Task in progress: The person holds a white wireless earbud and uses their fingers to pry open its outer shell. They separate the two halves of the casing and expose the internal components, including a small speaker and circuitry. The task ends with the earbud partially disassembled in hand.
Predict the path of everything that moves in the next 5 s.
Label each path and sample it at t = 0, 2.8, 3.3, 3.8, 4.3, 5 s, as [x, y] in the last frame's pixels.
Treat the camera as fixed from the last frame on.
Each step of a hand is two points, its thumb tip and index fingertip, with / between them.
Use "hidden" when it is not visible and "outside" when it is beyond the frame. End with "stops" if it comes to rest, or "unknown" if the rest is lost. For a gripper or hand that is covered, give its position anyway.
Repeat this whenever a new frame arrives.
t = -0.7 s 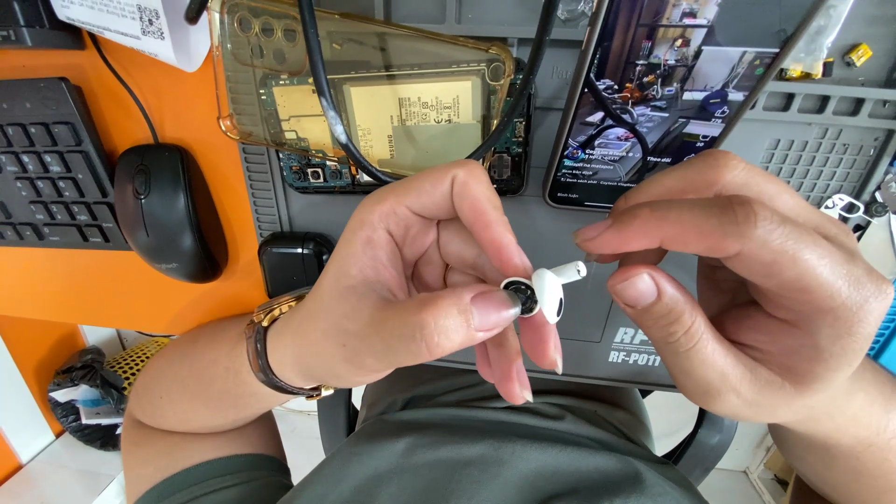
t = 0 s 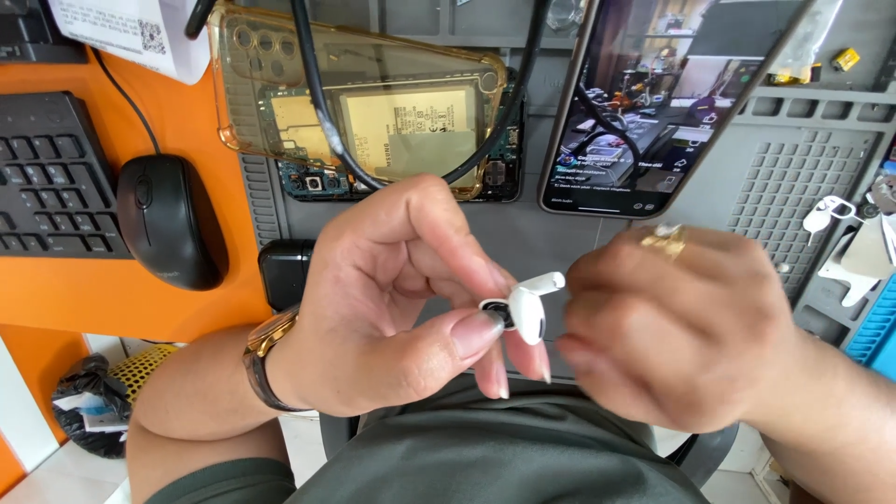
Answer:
white wireless earbud: [524, 309] [521, 262] [527, 267] [527, 264] [550, 296] [557, 295]
small yellow button battery: [846, 59] outside [763, 209] [616, 333] [512, 352] [524, 317]
left hand: [497, 322]/[472, 293] [503, 282]/[478, 266] [501, 288]/[483, 266] [496, 292]/[495, 262] [523, 320]/[516, 290] [493, 313]/[528, 288]
right hand: [575, 336]/[587, 320] outside [787, 200]/[765, 169] [672, 332]/[663, 326] [610, 365]/[580, 342] [612, 349]/[572, 316]

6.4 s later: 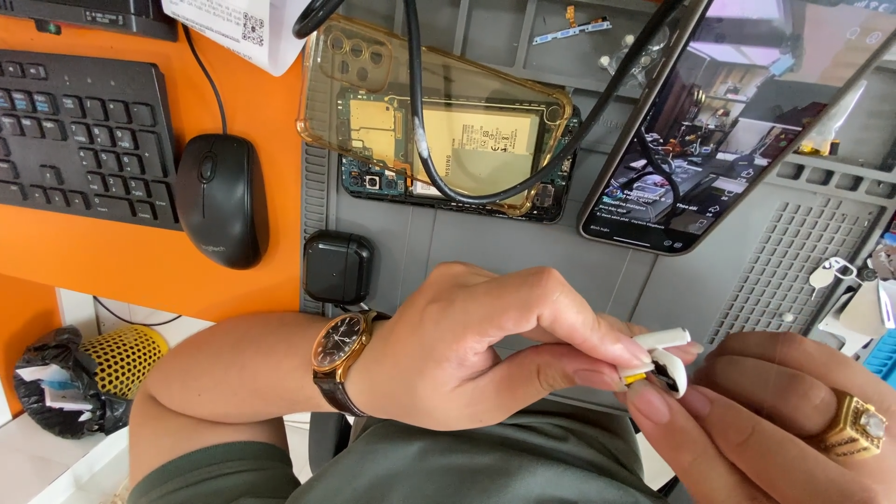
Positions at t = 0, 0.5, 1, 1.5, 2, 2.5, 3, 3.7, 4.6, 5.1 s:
white wireless earbud: [662, 361] [672, 348] [657, 348] [661, 354] [688, 303] [662, 314] [644, 312] [634, 346] [612, 327] [649, 313]
small yellow button battery: [637, 377] [655, 364] [637, 360] [641, 361] [674, 313] hidden hidden [619, 343] [617, 339] [668, 314]
left hand: [609, 373]/[621, 353] [602, 367]/[623, 335] [600, 375]/[608, 337] [581, 379]/[618, 334] [578, 394]/[652, 295] [611, 361]/[637, 312] [605, 347]/[621, 318] [607, 347]/[636, 323] [595, 356]/[608, 295] [612, 349]/[648, 279]
right hand: [635, 395]/[656, 394] [649, 395]/[666, 372] [631, 410]/[645, 380] [624, 408]/[643, 379] [671, 317]/[689, 314] [651, 360]/[667, 323] [661, 416]/[661, 340] [749, 388]/[720, 314] [636, 337]/[614, 315] [686, 318]/[690, 287]

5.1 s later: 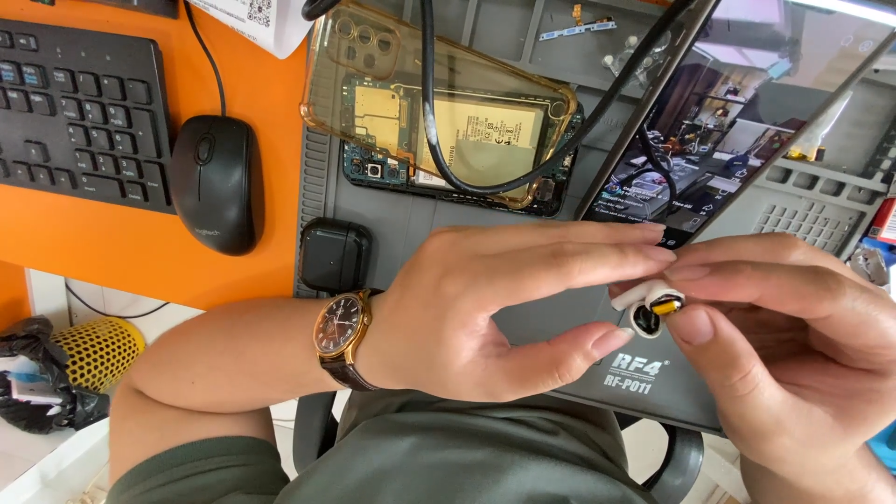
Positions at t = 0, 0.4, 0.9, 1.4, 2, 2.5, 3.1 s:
white wireless earbud: [648, 304] [630, 306] [623, 306] [630, 301] [621, 316] [598, 319] [362, 293]
small yellow button battery: [666, 305] [635, 319] [629, 317] [636, 300] [625, 314] [592, 322] [354, 293]
left hand: [617, 334]/[656, 265] [622, 338]/[643, 280] [616, 332]/[637, 290] [615, 320]/[646, 275] [608, 329]/[644, 289] [587, 326]/[613, 253] [335, 252]/[392, 249]
right hand: [685, 309]/[688, 279] [655, 316]/[677, 305] [645, 302]/[664, 303] [657, 283]/[680, 290] [639, 311]/[666, 304] [669, 321]/[668, 282] [640, 424]/[624, 427]

